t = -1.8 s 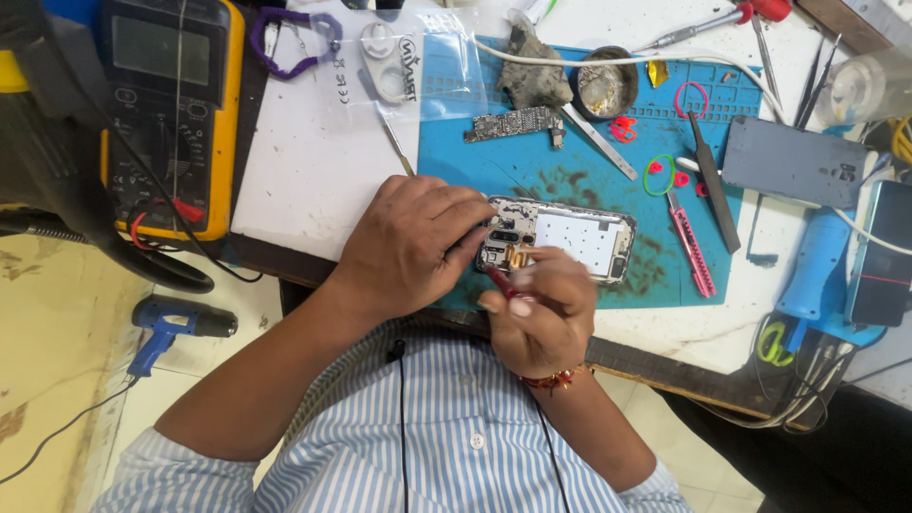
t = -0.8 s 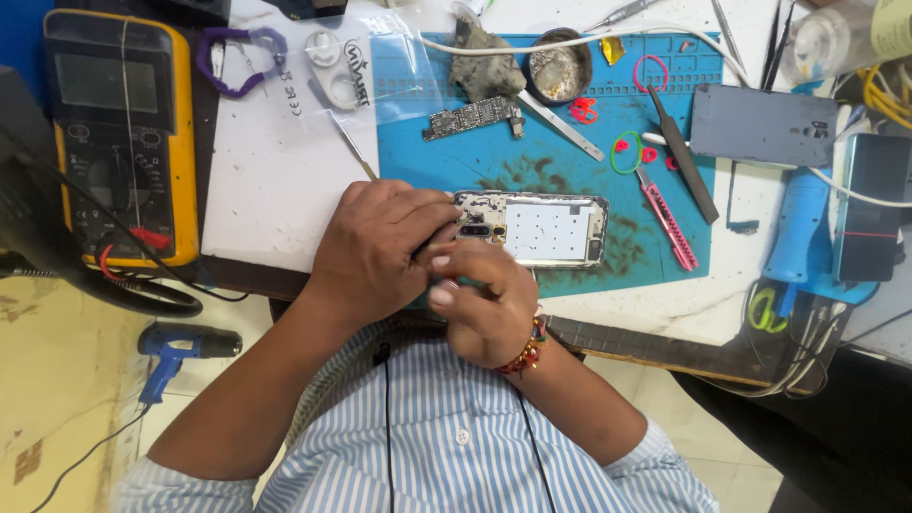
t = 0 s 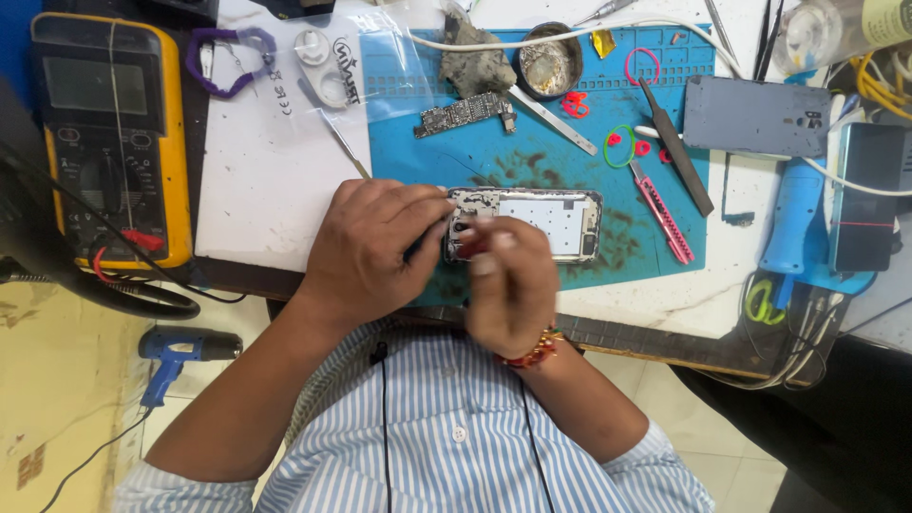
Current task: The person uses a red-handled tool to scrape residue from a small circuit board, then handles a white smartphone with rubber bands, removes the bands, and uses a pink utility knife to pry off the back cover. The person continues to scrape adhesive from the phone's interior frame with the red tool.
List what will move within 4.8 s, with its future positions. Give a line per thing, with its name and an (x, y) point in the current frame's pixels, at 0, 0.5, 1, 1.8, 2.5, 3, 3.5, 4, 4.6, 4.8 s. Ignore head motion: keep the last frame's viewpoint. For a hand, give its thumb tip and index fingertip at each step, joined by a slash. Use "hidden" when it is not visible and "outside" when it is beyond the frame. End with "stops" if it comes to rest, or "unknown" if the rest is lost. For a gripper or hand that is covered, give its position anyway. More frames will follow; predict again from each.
opened white smartphone: (523, 225) (523, 223) (521, 223) (546, 223) (546, 223) (546, 223) (541, 232) (539, 231) (530, 224) (530, 224)
red precision screwdriver: (470, 247) (639, 225) (642, 232) (634, 228) (706, 235) (645, 231) (631, 237) (634, 237) (677, 270) (656, 273)
left hand: (441, 232)/(447, 205) (456, 247)/(451, 226) (467, 271)/(455, 179) (499, 265)/(475, 160) (660, 272)/(629, 137) (644, 257)/(627, 152) (516, 277)/(505, 190) (515, 273)/(504, 186) (548, 275)/(544, 259) (547, 276)/(542, 259)
right hand: (491, 257)/(502, 235) (667, 241)/(710, 223) (669, 243)/(708, 226) (639, 238)/(669, 215) (699, 233)/(742, 218) (656, 245)/(686, 229) (643, 248)/(670, 227) (647, 250)/(680, 224) (693, 283)/(749, 276) (669, 283)/(720, 273)

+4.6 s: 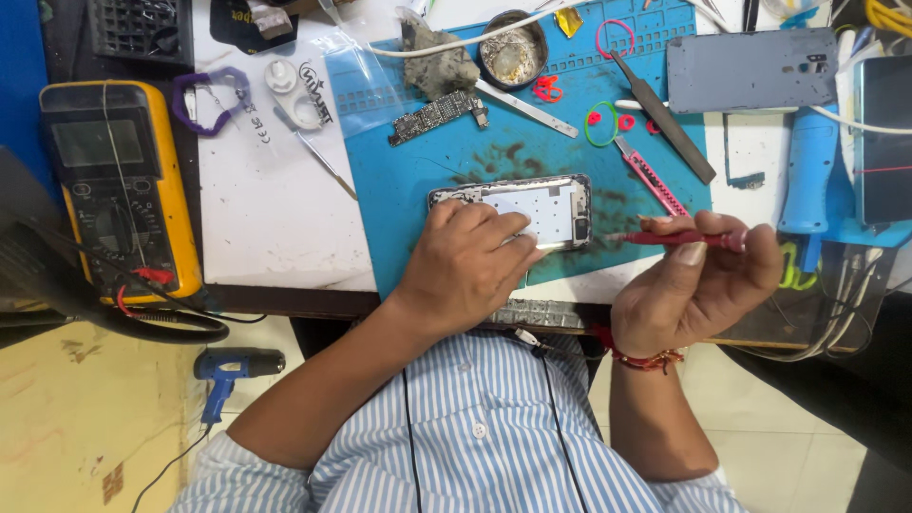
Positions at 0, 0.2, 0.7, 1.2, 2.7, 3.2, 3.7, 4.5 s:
red precision screwdriver: (675, 238) (657, 244) (628, 257) (620, 248) (626, 245) (645, 243) (663, 176) (619, 175)
left hand: (538, 261)/(532, 245) (539, 263)/(531, 245) (540, 262)/(531, 246) (530, 272)/(535, 253) (534, 272)/(539, 251) (543, 272)/(538, 243) (545, 263)/(531, 239) (538, 258)/(523, 200)
right hand: (696, 249)/(755, 234) (673, 253)/(726, 234) (639, 259)/(675, 259) (639, 254)/(653, 242) (653, 253)/(671, 231) (673, 256)/(710, 235) (688, 186)/(731, 164) (645, 175)/(669, 153)

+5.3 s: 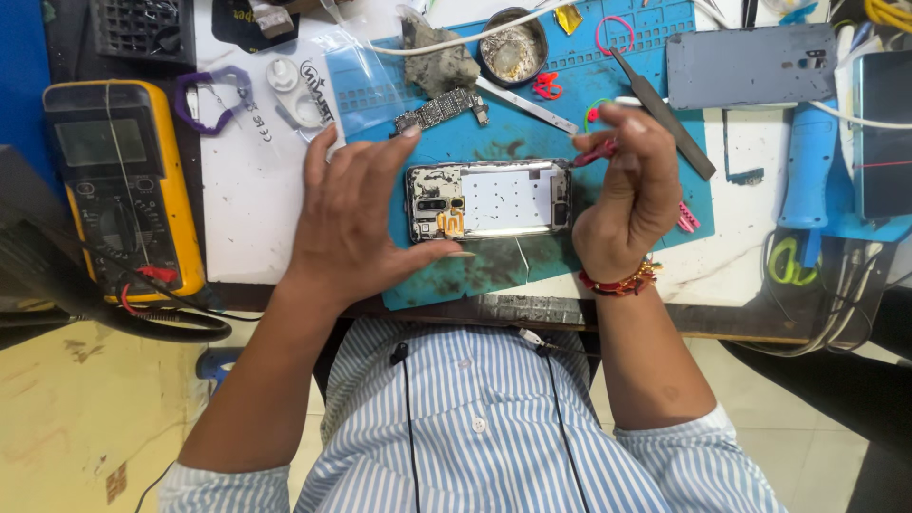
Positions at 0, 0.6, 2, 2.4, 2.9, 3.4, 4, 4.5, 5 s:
opened white smartphone: (489, 201) (489, 196) (491, 199) (488, 198) (485, 197) (485, 196) (483, 196) (490, 208) (516, 178)
red precision screwdriver: (594, 154) (589, 146) (593, 149) (607, 163) (496, 197) (416, 209) (520, 163) (616, 120) (616, 120)
left hand: (461, 258)/(410, 132) (457, 254)/(417, 141) (458, 254)/(416, 140) (494, 253)/(473, 174) (396, 208)/(388, 160) (418, 252)/(403, 159) (445, 250)/(414, 150) (449, 258)/(413, 181) (455, 247)/(387, 121)
right hand: (618, 150)/(625, 117) (620, 148)/(631, 111) (616, 148)/(639, 104) (632, 168)/(682, 138) (519, 201)/(549, 172) (441, 225)/(435, 210) (529, 172)/(534, 155) (521, 255)/(545, 204) (555, 159)/(555, 146)

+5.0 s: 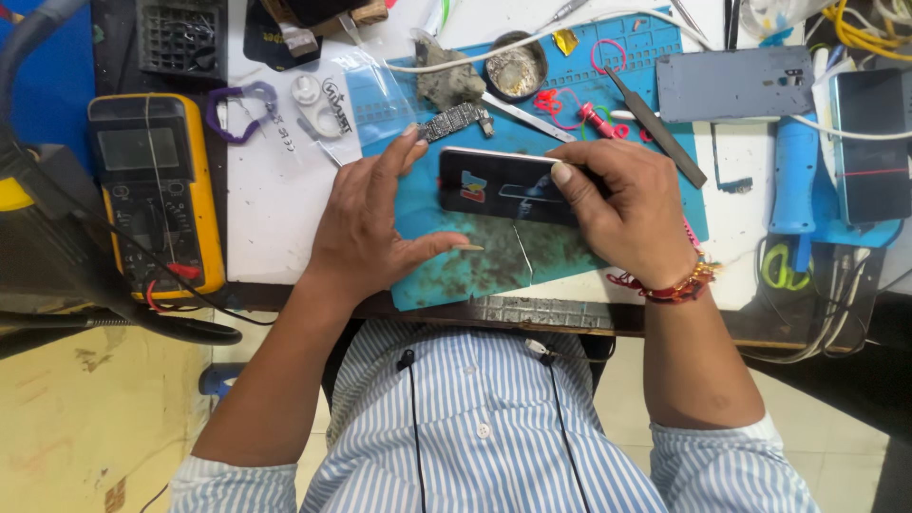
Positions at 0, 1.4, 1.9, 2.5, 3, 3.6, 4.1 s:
opened white smartphone: (522, 187) (463, 180) (488, 184) (483, 181) (490, 182) (490, 176) (499, 187)
left hand: (465, 251)/(405, 133) (505, 191)/(479, 147) (528, 197)/(504, 160) (526, 202)/(496, 152) (533, 206)/(503, 152) (516, 199)/(499, 152) (533, 237)/(504, 153)
right hand: (558, 170)/(558, 158) (522, 265)/(516, 244) (515, 269)/(515, 229) (544, 271)/(538, 246) (538, 272)/(543, 233) (542, 236)/(549, 197) (542, 170)/(556, 132)

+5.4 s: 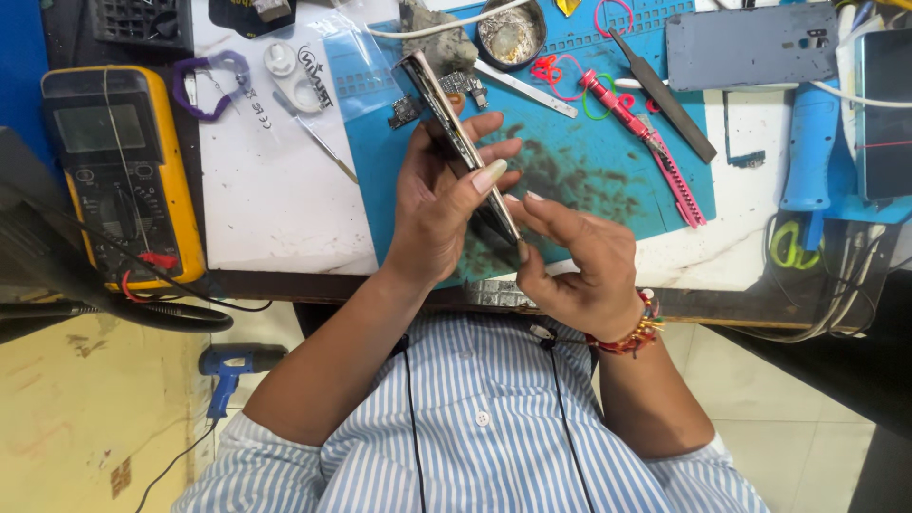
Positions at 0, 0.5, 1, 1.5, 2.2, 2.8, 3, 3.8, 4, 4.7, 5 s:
opened white smartphone: (463, 151) (455, 155) (445, 157) (421, 152) (442, 154) (445, 160) (444, 161) (463, 171) (466, 174) (475, 172) (473, 172)
left hand: (484, 174)/(461, 104) (473, 171)/(456, 96) (465, 177)/(458, 91) (417, 152)/(455, 79) (463, 153)/(465, 99) (468, 160)/(466, 106) (465, 160)/(464, 106) (489, 180)/(486, 121) (495, 185)/(491, 129) (504, 186)/(499, 134) (507, 183)/(500, 135)
right hand: (525, 244)/(534, 193) (520, 235)/(542, 201) (513, 236)/(524, 219) (494, 227)/(507, 182) (555, 205)/(551, 187) (549, 207)/(552, 188) (542, 213)/(546, 192) (544, 207)/(557, 205) (544, 204)/(562, 202) (561, 196)/(581, 193) (559, 202)/(578, 193)

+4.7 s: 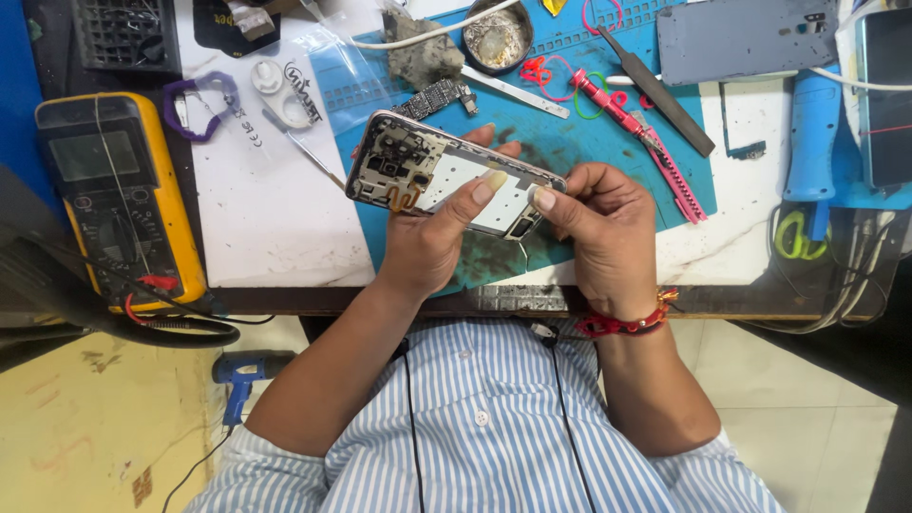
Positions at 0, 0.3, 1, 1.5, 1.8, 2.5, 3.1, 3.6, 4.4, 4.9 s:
opened white smartphone: (455, 177) (452, 177) (453, 172) (443, 171) (427, 167) (426, 165) (419, 160) stops
red precision screwdriver: (607, 104) (607, 104) (607, 104) (607, 104) (594, 104) (684, 150) (589, 197) (565, 190) (558, 212) (528, 221)
left hand: (484, 189)/(475, 138) (486, 186)/(477, 138) (489, 184)/(485, 137) (463, 169)/(482, 135) (382, 151)/(463, 120) (333, 146)/(453, 115) (319, 152)/(447, 118) stops
right hand: (543, 196)/(563, 191) (542, 202)/(560, 192) (517, 210)/(531, 195) (503, 181)/(507, 159) (597, 120)/(611, 106) (669, 142)/(684, 127) (573, 208)/(657, 186) (571, 203)/(616, 176) (581, 222)/(628, 196) (548, 236)/(566, 214)

